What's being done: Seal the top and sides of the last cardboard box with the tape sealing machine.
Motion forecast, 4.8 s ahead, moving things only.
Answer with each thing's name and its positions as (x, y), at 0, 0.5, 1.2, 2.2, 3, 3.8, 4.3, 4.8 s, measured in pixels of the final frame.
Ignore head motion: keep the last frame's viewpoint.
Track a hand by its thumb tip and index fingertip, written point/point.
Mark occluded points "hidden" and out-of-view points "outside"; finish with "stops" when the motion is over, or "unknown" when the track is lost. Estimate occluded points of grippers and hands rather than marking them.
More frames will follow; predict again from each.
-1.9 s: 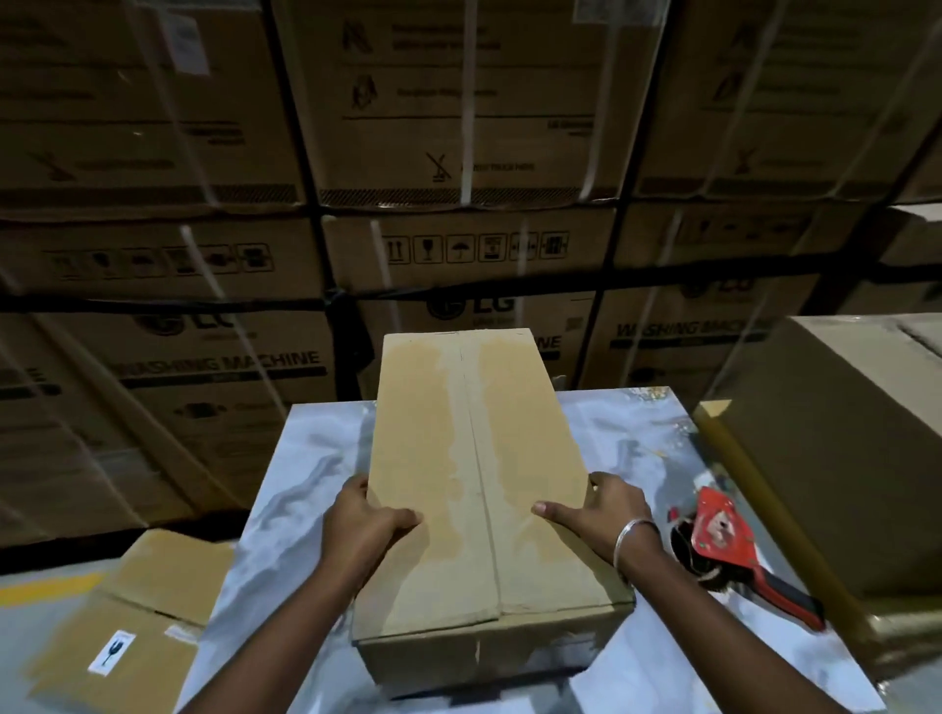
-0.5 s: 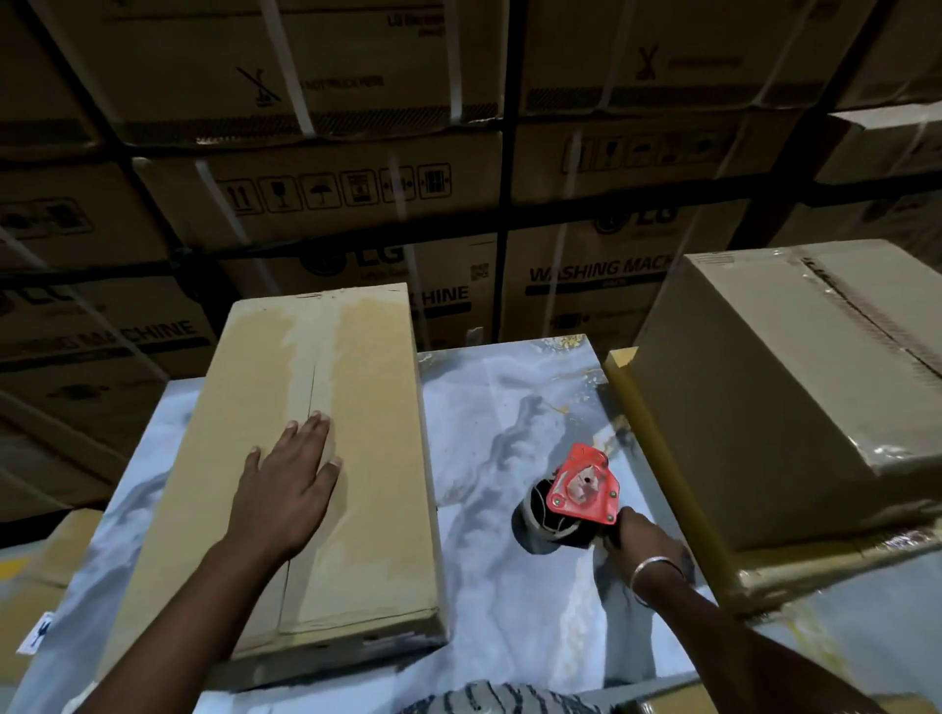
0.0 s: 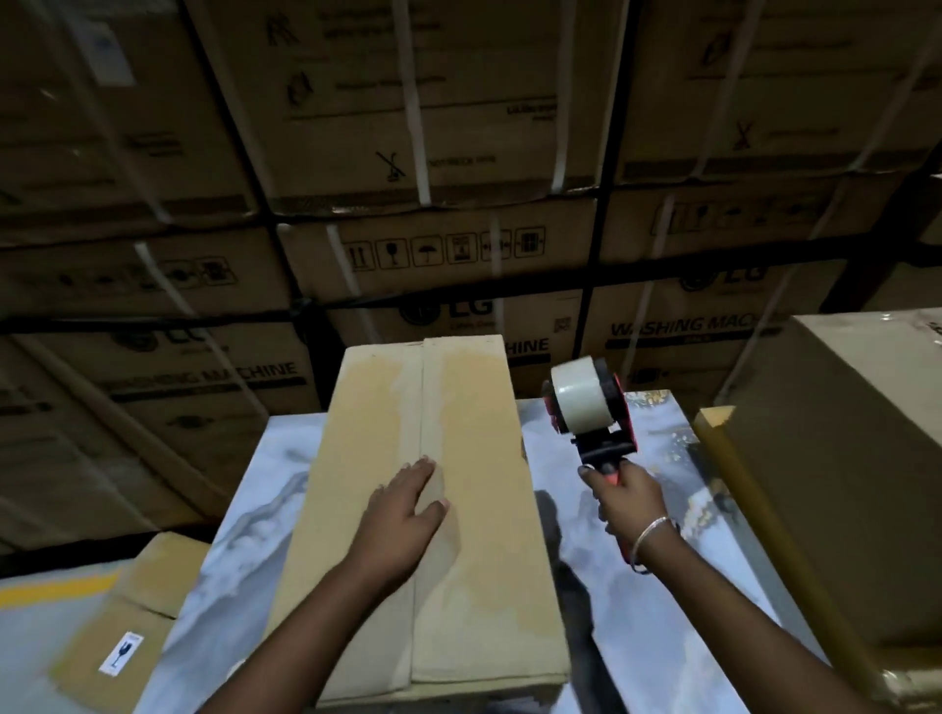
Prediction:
long cardboard box: (424, 515) (461, 507) (461, 507) (461, 507) (461, 507) (454, 516) (455, 518) (458, 524)
red handheld tape dispenser: (593, 424) (394, 400) (365, 398) (412, 344) (411, 344) (408, 363) (406, 392) (399, 419)
left hand: (441, 499)/(434, 459) (370, 409)/(396, 438) (363, 392)/(379, 412) (415, 326)/(413, 331) (418, 331)/(410, 337) (421, 336)/(415, 345) (429, 372)/(437, 339) (429, 370)/(437, 338)
right hand: (583, 473)/(597, 493) (413, 459)/(430, 460) (386, 465)/(411, 470) (415, 415)/(421, 415) (410, 407)/(420, 407) (408, 425)/(408, 424) (406, 454)/(410, 452) (396, 488)/(407, 487)

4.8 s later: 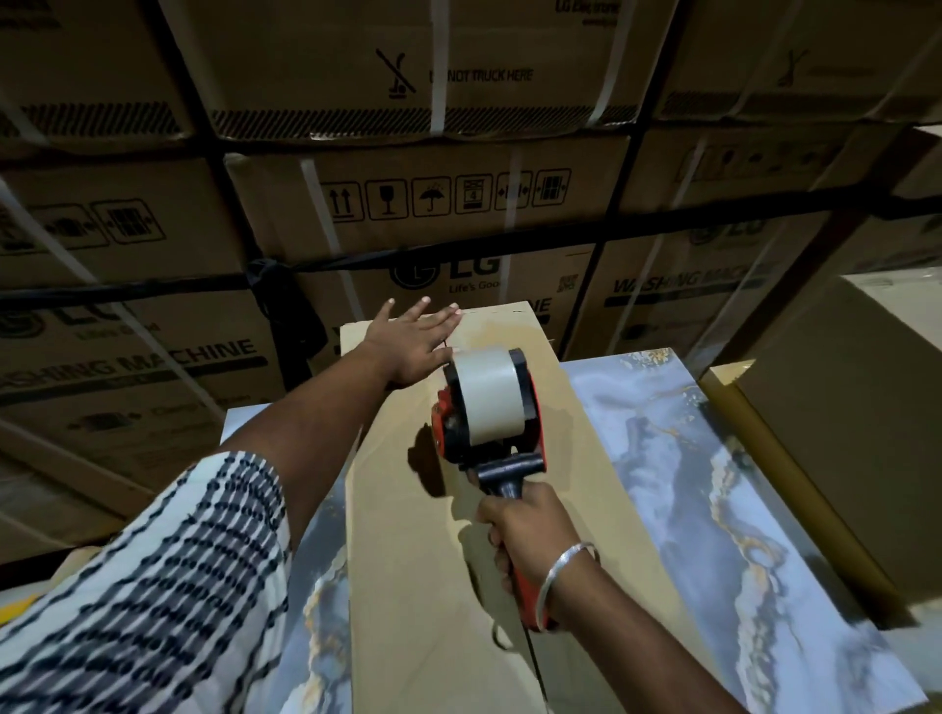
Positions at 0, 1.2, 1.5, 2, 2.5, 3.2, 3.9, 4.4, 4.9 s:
long cardboard box: (471, 508) (487, 497) (488, 496) (477, 483) (473, 483) (486, 479) (487, 476) (476, 452) (474, 448)
red handheld tape dispenser: (495, 437) (527, 485) (526, 485) (561, 567) (584, 641) (585, 655) outside outside outside
left hand: (457, 350)/(458, 309) (485, 382)/(485, 335) (486, 440)/(500, 392) (504, 451)/(507, 391) (511, 498)/(528, 439) (539, 555)/(561, 493) (564, 598)/(585, 533) (561, 588)/(596, 550) (589, 649)/(619, 623)
right hand: (477, 516)/(488, 512) (516, 574)/(520, 563) (514, 570)/(516, 560) (545, 669)/(559, 671) outside outside outside outside outside

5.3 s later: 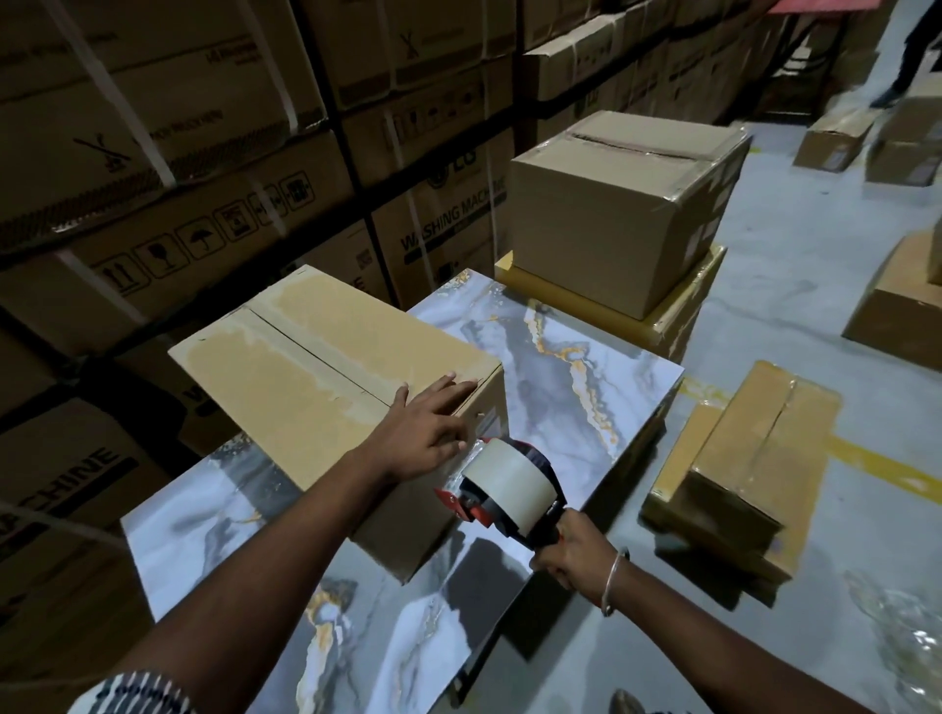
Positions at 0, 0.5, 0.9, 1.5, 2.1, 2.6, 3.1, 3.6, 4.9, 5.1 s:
long cardboard box: (358, 405) (355, 403) (355, 407) (348, 401) (344, 397) (373, 407) (332, 454) (316, 459) (347, 406) (347, 406)
red handheld tape dispenser: (508, 495) (498, 489) (526, 481) (565, 467) (560, 440) (493, 390) (328, 432) (264, 436) (232, 481) (210, 477)
left hand: (464, 442)/(459, 445) (453, 444)/(458, 450) (443, 447)/(452, 456) (456, 447)/(474, 410) (460, 438)/(421, 377) (432, 461)/(431, 407) (299, 584)/(309, 510) (252, 574)/(182, 615) (133, 547)/(180, 545) (146, 572)/(160, 555)
right hand: (534, 566)/(555, 559) (526, 557)/(549, 548) (546, 551)/(560, 544) (572, 535)/(589, 539) (563, 516)/(591, 518) (509, 469)/(516, 456) (371, 518)/(382, 499) (322, 503)/(334, 484) (321, 515)/(309, 495) (300, 517)/(294, 495)

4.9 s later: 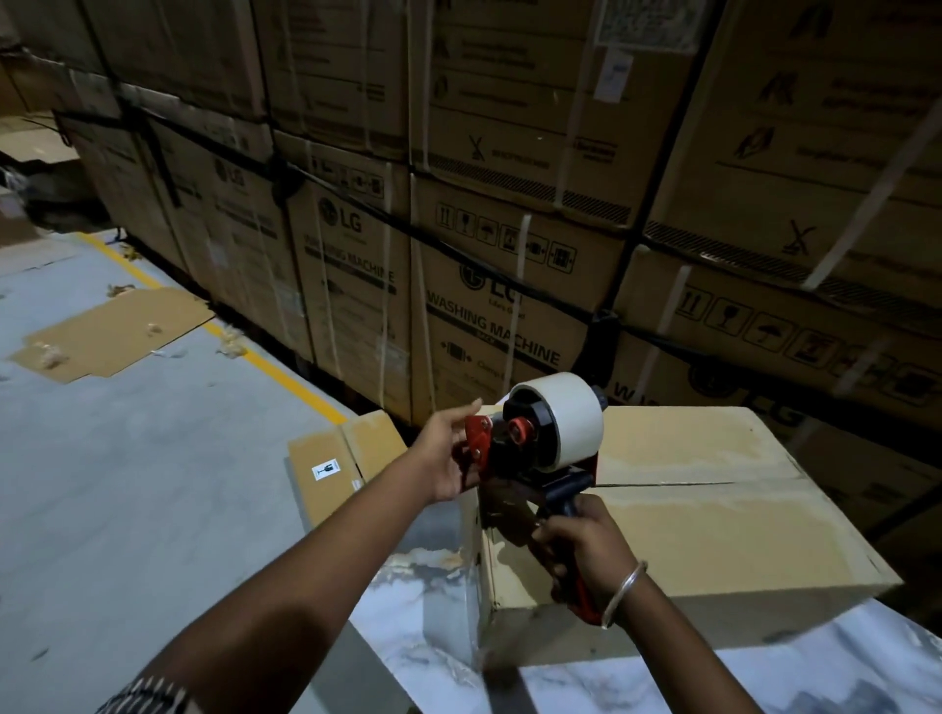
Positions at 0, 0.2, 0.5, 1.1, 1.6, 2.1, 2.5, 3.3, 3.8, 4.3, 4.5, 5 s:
long cardboard box: (670, 523) (670, 523) (670, 523) (670, 523) (670, 523) (670, 523) (670, 523) (642, 530) (648, 526) (653, 532) (657, 526) (658, 524)
red handheld tape dispenser: (545, 453) (543, 438) (529, 438) (520, 441) (509, 440) (498, 436) (495, 434) (487, 434) (501, 505) (504, 505) (509, 488) (520, 539)
left hand: (490, 411)/(497, 436) (479, 423)/(490, 426) (486, 411)/(490, 427) (473, 406)/(475, 407) (484, 389)/(481, 397) (473, 393)/(467, 398) (467, 395)/(464, 401) (469, 403)/(461, 414) (490, 396)/(484, 406) (477, 409)/(485, 403) (486, 401)/(492, 396) (499, 391)/(498, 392)
right hand: (533, 537)/(548, 520) (527, 518)/(544, 507) (513, 519)/(531, 508) (503, 515)/(513, 508) (488, 508)/(501, 507) (480, 508)/(493, 501) (475, 504)/(484, 498) (475, 507)/(488, 499) (487, 601)/(498, 585) (486, 601)/(493, 585) (492, 576)/(490, 564) (491, 640)/(518, 628)

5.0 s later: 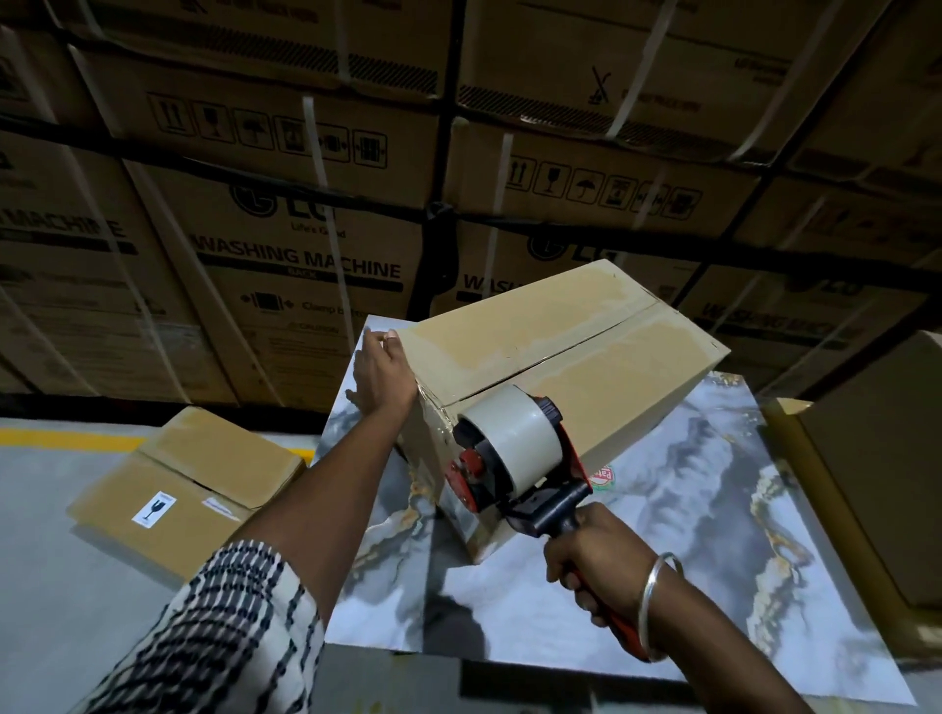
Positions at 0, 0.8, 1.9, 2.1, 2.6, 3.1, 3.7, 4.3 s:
long cardboard box: (548, 386) (553, 379) (550, 361) (548, 361) (544, 365) (549, 361) stops
red handheld tape dispenser: (521, 471) (511, 440) (547, 490) (548, 503) (557, 539) (556, 537) (549, 524) (571, 533)
left hand: (387, 331)/(378, 332) (462, 409)/(447, 365) (487, 427)/(494, 392) (488, 430)/(495, 392) (499, 445)/(534, 419) (537, 464)/(521, 461) (521, 468)/(525, 457) (521, 463)/(531, 466)
right hand: (552, 575)/(563, 548) (537, 537)/(550, 513) (561, 592)/(585, 566) (561, 597)/(583, 575) (565, 641)/(597, 631) (569, 640)/(597, 630) (556, 621)/(583, 621) (596, 644)/(625, 631)

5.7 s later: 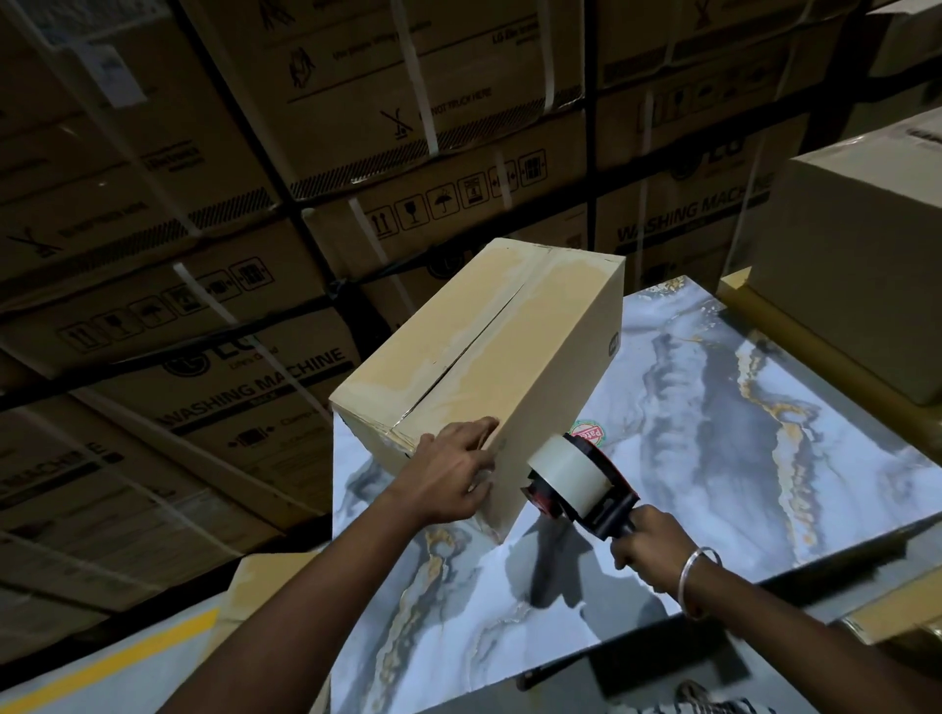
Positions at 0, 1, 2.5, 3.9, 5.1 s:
long cardboard box: (486, 368) (485, 373) (534, 409) (521, 409) (521, 409)
red handheld tape dispenser: (580, 489) (580, 420) (441, 378) (633, 278) (669, 251)
left hand: (487, 476)/(489, 467) (483, 468)/(503, 398) (333, 525)/(337, 508) (553, 306)/(571, 312) (568, 244)/(571, 253)
right hand: (620, 563)/(632, 549) (608, 503)/(622, 483) (457, 452)/(467, 445) (663, 343)/(669, 335) (678, 317)/(699, 305)

